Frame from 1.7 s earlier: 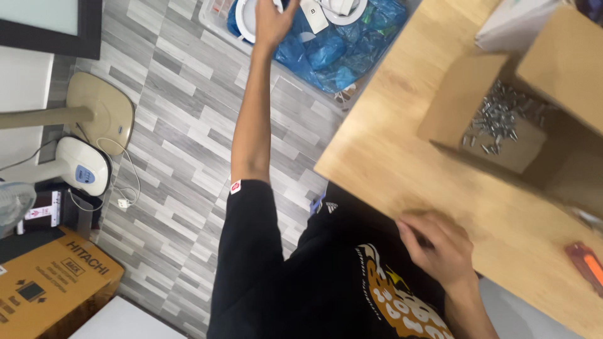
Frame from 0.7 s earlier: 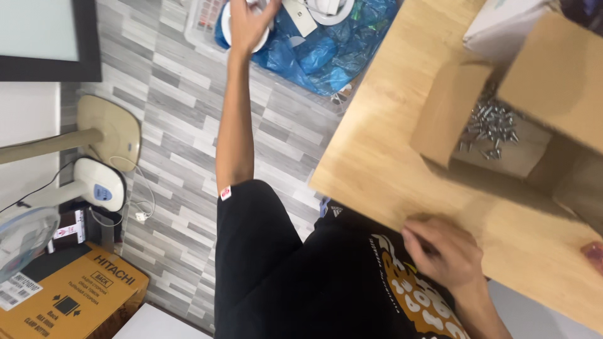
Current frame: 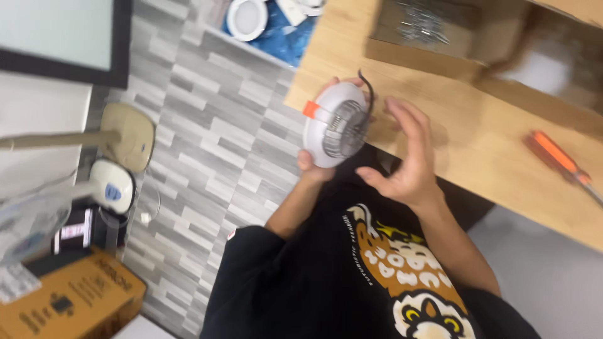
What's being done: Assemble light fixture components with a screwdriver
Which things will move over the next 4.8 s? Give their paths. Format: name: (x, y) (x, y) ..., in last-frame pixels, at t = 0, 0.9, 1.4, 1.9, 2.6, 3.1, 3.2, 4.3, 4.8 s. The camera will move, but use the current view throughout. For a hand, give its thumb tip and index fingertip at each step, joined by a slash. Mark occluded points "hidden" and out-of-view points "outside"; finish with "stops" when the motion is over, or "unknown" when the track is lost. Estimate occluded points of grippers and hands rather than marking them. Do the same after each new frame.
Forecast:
grey metal LED housing with orange clips: (345, 129) (466, 157) (513, 163) (499, 174) (487, 171) (485, 169) (483, 168) (476, 165) (471, 166)
white downlight trim ring: (325, 122) (405, 129) (396, 115) (401, 111) stops
frosted diffuser disc: hidden (411, 130) (401, 117) stops
orange-handled screwdriver: (571, 169) (571, 169) (571, 169) (571, 169) (560, 178) (570, 196) (599, 223) (566, 233) (549, 235)
left hand: (296, 160)/(332, 76) (391, 119)/(439, 91) (371, 99)/(398, 92) (386, 139)/(387, 104) (475, 203)/(489, 144) (478, 199)/(489, 143) (478, 198)/(489, 143) (463, 185)/(483, 143) (464, 185)/(481, 142)
right hand: (357, 169)/(391, 104) (439, 157)/(473, 144) (557, 167)/(540, 138) (552, 162)/(511, 142) (556, 175)/(587, 164) (580, 189)/(602, 184) outside outside outside/(600, 229)

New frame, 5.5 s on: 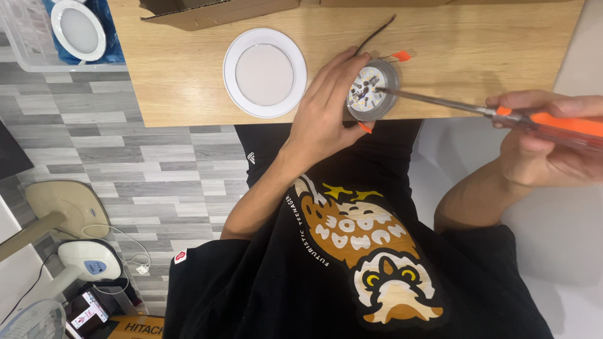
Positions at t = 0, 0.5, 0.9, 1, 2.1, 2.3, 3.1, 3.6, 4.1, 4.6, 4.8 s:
orange-handled screwdriver: (499, 113) (485, 117) (483, 120) (483, 120) (485, 124) (486, 111) (462, 122) (483, 120) (501, 107) (507, 88) (529, 96)
right hand: (538, 138)/(557, 111) (517, 131)/(577, 122) (510, 135)/(567, 127) (514, 139)/(521, 109) (575, 153)/(512, 131) (517, 126)/(535, 100) (470, 143)/(459, 115) (530, 129)/(511, 112) (554, 123)/(565, 87) (562, 96)/(566, 72) outside/(588, 69)

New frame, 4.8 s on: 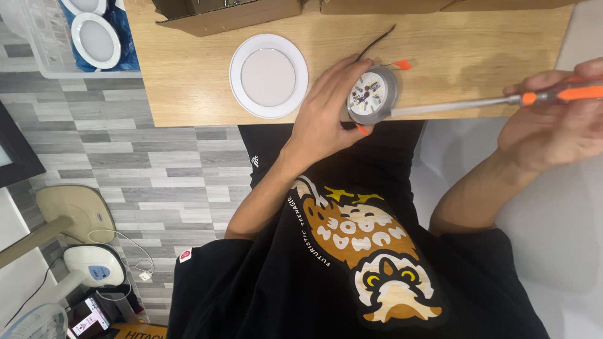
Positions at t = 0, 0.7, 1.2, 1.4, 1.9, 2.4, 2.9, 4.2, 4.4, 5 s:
grey metal LED housing with orange clips: (371, 95) (381, 126) (384, 119) (384, 122) (383, 121) (389, 132) (364, 125) (371, 86) (369, 86) (366, 83)
orange-handled screwdriver: (518, 99) (434, 108) (441, 115) (447, 120) (441, 124) (466, 136) (437, 146) (486, 119) (474, 130) (473, 137)
left hand: (370, 119)/(367, 67) (384, 150)/(383, 90) (368, 159)/(360, 93) (356, 151)/(359, 96) (353, 153)/(361, 99) (349, 147)/(361, 120) (351, 142)/(370, 107) (374, 109)/(374, 70) (369, 108)/(375, 72) (374, 103)/(370, 68)
right hand: (592, 101)/(574, 73) (415, 103)/(400, 87) (420, 105)/(407, 92) (437, 104)/(413, 93) (446, 105)/(424, 98) (456, 125)/(443, 115) (419, 166)/(410, 121) (601, 153)/(549, 140) (538, 168)/(515, 152) (584, 234)/(497, 135)

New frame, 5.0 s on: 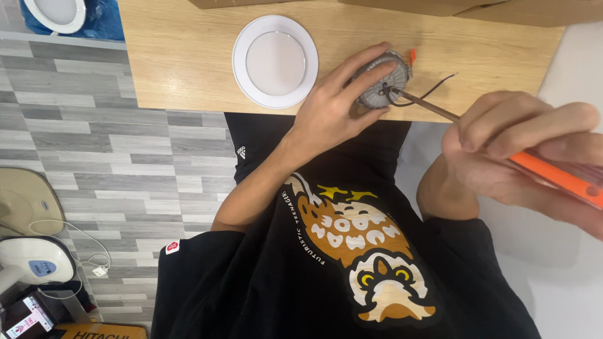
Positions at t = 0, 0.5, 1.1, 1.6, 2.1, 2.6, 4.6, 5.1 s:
orange-handled screwdriver: (499, 146) (495, 137) (498, 139) (491, 131) (499, 129) (493, 133) (490, 75) (478, 50)
right hand: (599, 244)/(530, 146) (590, 226)/(537, 147) outside/(564, 146) (596, 182)/(558, 128) outside/(569, 128) outside/(547, 137) (583, 40)/(581, 25) (563, 35)/(570, 32)

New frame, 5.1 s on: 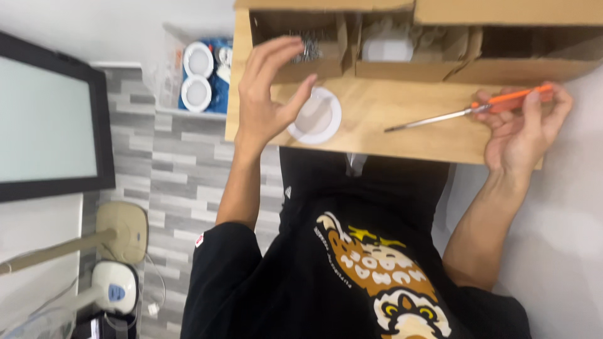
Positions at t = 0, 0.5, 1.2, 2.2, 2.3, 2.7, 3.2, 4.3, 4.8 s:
white downlight trim ring: (314, 115) (317, 110) (350, 137) (404, 157) (407, 157) (407, 162) (402, 161) outside hidden
frosted diffuser disc: (314, 115) (318, 113) (345, 139) (380, 107) (389, 88) (403, 45) (390, 45) stops
orange-handled screwdriver: (476, 109) (436, 100) (424, 100) stops
left hand: (315, 73)/(302, 46) (330, 130)/(314, 96) (361, 168)/(334, 122) (368, 131)/(389, 100) (366, 111)/(395, 88) (397, 58)/(397, 46) (384, 156)/(395, 119) (353, 127)/(354, 119) (355, 127)/(355, 120)
right hand: (533, 90)/(544, 89) (474, 98)/(489, 90) (434, 120)/(439, 113) (439, 155)/(408, 152) (440, 154)/(411, 155) (438, 156)/(409, 160) (430, 156)/(402, 154) outside unknown

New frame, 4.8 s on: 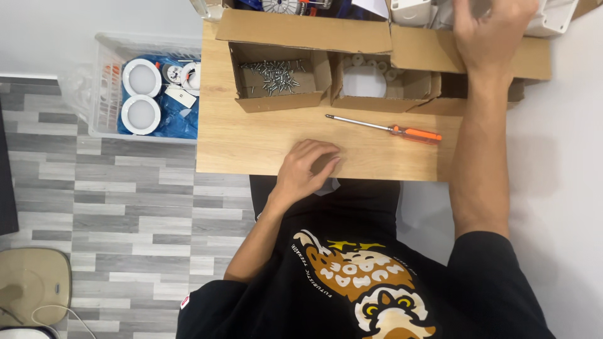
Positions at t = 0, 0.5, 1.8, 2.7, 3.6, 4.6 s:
white downlight trim ring: (140, 114) (140, 114) (144, 117) (150, 167) (348, 175) (312, 156)
downlight body with white connector: (140, 114) (140, 114) (144, 117) (169, 161) (344, 175) (342, 151)
left hand: (339, 159)/(338, 152) (317, 171)/(319, 164) (156, 96)/(118, 110) (141, 206)/(131, 138) (368, 226)/(367, 163) (313, 192)/(309, 125)

